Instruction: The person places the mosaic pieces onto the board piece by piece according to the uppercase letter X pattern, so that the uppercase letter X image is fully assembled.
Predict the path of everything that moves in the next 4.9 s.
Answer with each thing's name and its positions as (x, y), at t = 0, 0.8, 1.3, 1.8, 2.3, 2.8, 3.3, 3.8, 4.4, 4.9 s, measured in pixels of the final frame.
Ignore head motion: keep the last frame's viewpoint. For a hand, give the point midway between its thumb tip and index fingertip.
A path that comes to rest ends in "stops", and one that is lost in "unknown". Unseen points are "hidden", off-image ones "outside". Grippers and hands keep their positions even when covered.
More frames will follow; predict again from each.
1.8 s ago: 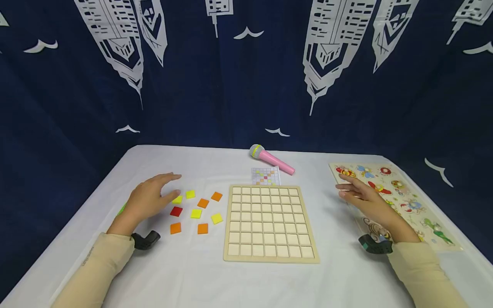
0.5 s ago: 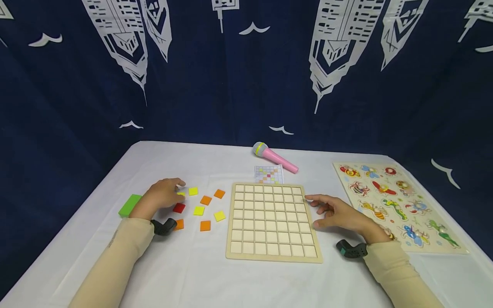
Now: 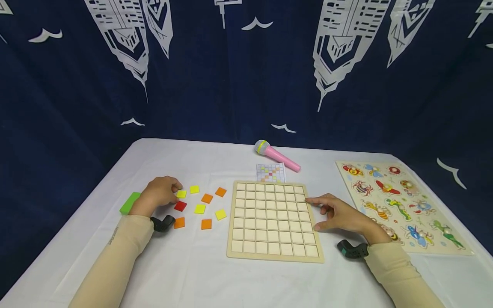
yellow square mosaic tile: (181, 194) (188, 186) (199, 187) (211, 188) (227, 188) (241, 191) (247, 191) (250, 193) stops
left hand: (183, 196) (190, 189) (201, 189) (214, 190) (230, 191) (245, 192) (251, 193) (254, 194) (254, 195) (251, 192)

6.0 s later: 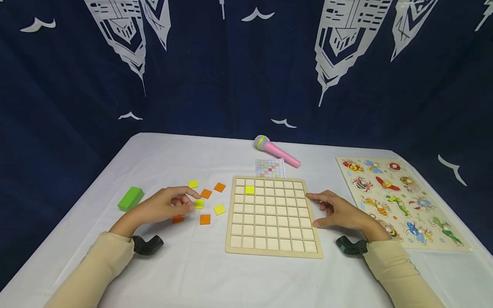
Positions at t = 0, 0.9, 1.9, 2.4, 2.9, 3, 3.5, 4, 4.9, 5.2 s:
orange square mosaic tile: (178, 219) (178, 219) (183, 217) (186, 211) (194, 208) (197, 206) (212, 199) (227, 192) (253, 185) (261, 185)
left hand: (203, 205) (183, 216) (188, 219) (190, 214) (196, 212) (199, 209) (213, 202) (229, 194) (256, 186) (264, 186)

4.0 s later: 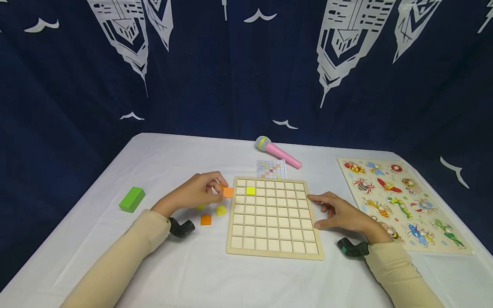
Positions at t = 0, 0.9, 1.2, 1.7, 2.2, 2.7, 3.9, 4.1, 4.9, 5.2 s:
orange square mosaic tile: (228, 192) (254, 186) (262, 186) (275, 184) (285, 186) (290, 190) stops
left hand: (230, 195) (257, 187) (266, 186) (278, 185) (287, 186) (295, 191) (295, 194) (296, 197) (267, 193) (250, 182)

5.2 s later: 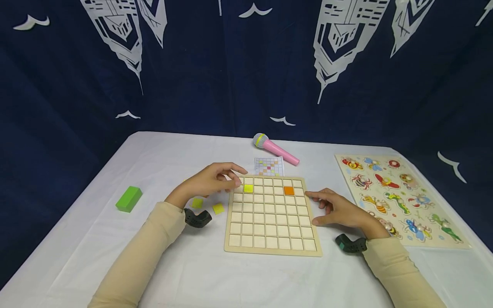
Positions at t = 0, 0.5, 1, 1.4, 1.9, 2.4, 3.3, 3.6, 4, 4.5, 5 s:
yellow square mosaic tile: (192, 183) (192, 183) (192, 183) (192, 182) (195, 176) (204, 172) (227, 178) (238, 186) (251, 194) (258, 197) (259, 196)
left hand: (247, 180) (218, 170) (197, 181) (195, 185) (198, 180) (207, 175) (232, 180) (242, 187) (255, 195) (262, 197) (264, 198)

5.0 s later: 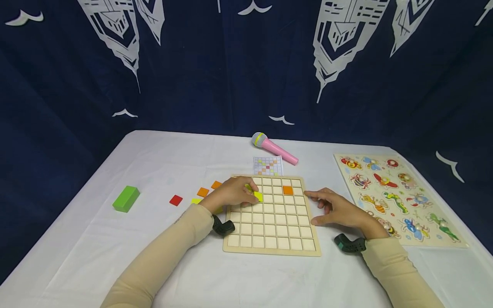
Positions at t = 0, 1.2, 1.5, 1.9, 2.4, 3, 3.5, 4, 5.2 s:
orange square mosaic tile: (216, 185) (216, 185) (216, 185) (216, 185) (216, 185) (217, 186) (218, 184) (221, 180) (247, 189)
left hand: (263, 197) (262, 198) (262, 195) (245, 189) (228, 180) (222, 186) (222, 185) (226, 182) (252, 191)

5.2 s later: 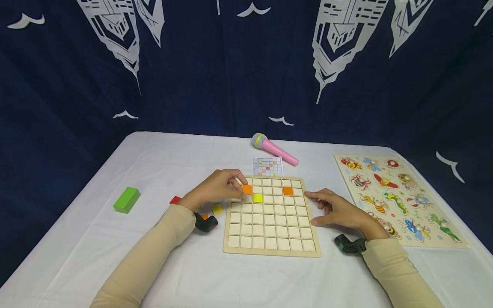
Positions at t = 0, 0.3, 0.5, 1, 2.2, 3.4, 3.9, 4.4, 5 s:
orange square mosaic tile: (247, 190) (255, 194) (262, 195) (272, 197) (279, 199) stops
left hand: (251, 192) (260, 195) (266, 196) (277, 198) (284, 201) (226, 194) (191, 192) (179, 203) (184, 201)

